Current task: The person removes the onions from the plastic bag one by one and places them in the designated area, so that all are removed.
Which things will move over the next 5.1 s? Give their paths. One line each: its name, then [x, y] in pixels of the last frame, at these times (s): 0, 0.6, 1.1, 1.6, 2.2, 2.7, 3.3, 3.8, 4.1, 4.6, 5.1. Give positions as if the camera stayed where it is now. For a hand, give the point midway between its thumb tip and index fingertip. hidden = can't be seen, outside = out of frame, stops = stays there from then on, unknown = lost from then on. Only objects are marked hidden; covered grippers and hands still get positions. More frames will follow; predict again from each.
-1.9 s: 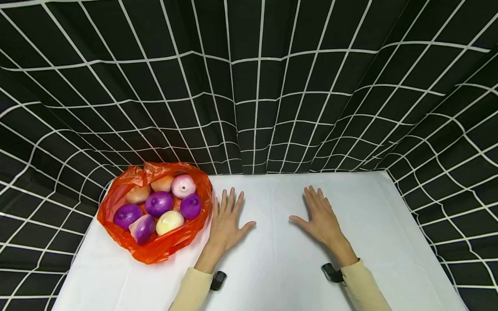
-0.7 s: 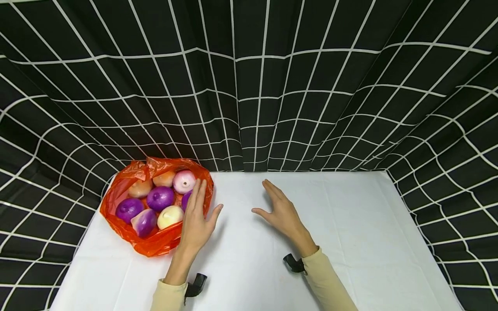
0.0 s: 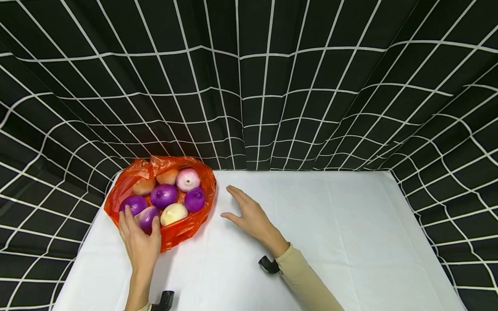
dark purple onion: [195, 200] [195, 200] [195, 200] [193, 200] [191, 197] [192, 193] [228, 176] [239, 180] stops
left hand: [145, 212] [123, 226] [131, 223] [131, 224] [130, 227] stops
right hand: [229, 201] [190, 198] [191, 197] [198, 199] [196, 196] [196, 194] [233, 177] [243, 180] [244, 180] [246, 180] [234, 174]

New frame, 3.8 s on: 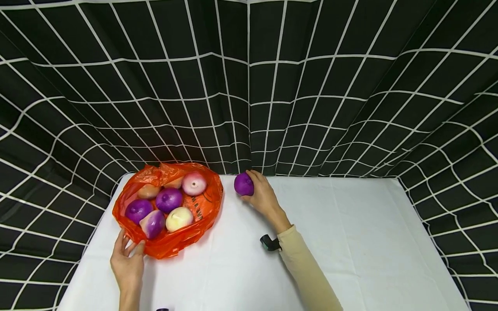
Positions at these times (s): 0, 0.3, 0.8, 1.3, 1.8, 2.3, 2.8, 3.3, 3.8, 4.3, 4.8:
cream white onion: [180, 219] [180, 219] [180, 219] [180, 219] [180, 219] [180, 219] [178, 220] [178, 221] [181, 217] [193, 207] [207, 199]
right hand: [249, 185] [249, 185] [251, 184] [240, 179] [198, 194] [182, 214] [182, 218] [181, 219] [184, 217] [196, 208] [211, 200]

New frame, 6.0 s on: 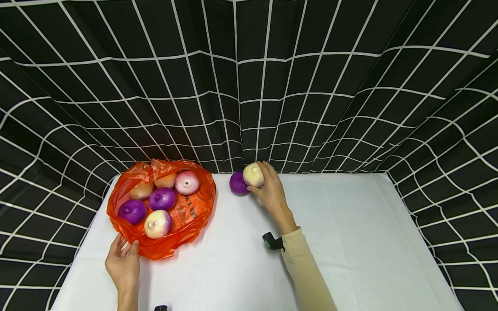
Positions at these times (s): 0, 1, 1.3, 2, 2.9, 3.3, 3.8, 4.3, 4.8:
cream white onion: [254, 175] [266, 182] stops
right hand: [258, 175] [271, 181] [270, 179] [243, 176] [169, 211] [160, 225] [158, 227] [157, 227] [164, 223]

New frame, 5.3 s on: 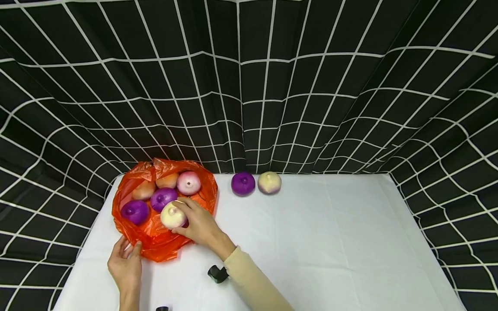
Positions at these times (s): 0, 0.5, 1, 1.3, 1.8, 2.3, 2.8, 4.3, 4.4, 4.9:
cream and purple onion: [174, 216] [196, 204] [229, 193] [249, 184] [286, 179] [298, 181] stops
right hand: [177, 216] [200, 205] [232, 193] [253, 185] [290, 179] [302, 180] [302, 180] [236, 184] [224, 187] [189, 195]

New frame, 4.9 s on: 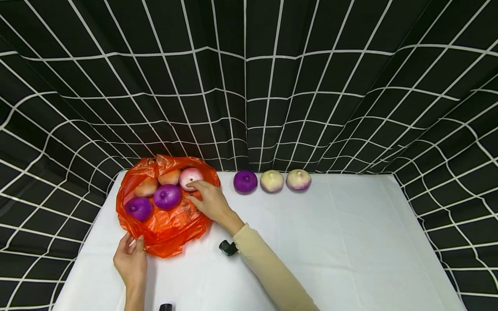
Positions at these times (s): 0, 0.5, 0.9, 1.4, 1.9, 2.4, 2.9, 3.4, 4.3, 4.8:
glossy purple onion: [167, 197] [166, 198] [163, 198] [164, 198] [167, 198] [168, 198] [185, 192] [215, 177] [275, 173] [307, 176]
right hand: [191, 192] [172, 198] [165, 197] [169, 199] [171, 199] [173, 198] [189, 192] [218, 178] [280, 173] [311, 175]

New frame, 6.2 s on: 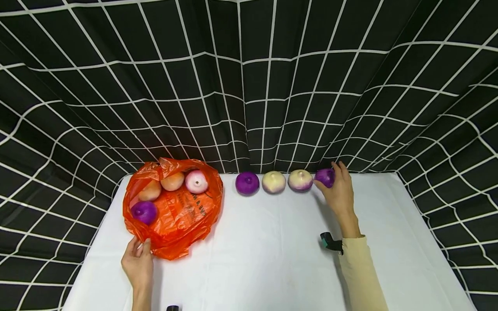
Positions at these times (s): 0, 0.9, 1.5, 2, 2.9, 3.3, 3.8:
pink and purple onion: [197, 181] [197, 181] [197, 181] [195, 184] [191, 188] [196, 190] [217, 191]
right hand: [329, 173] [250, 185] [201, 195] [193, 184] [194, 191] [200, 192] [218, 191]

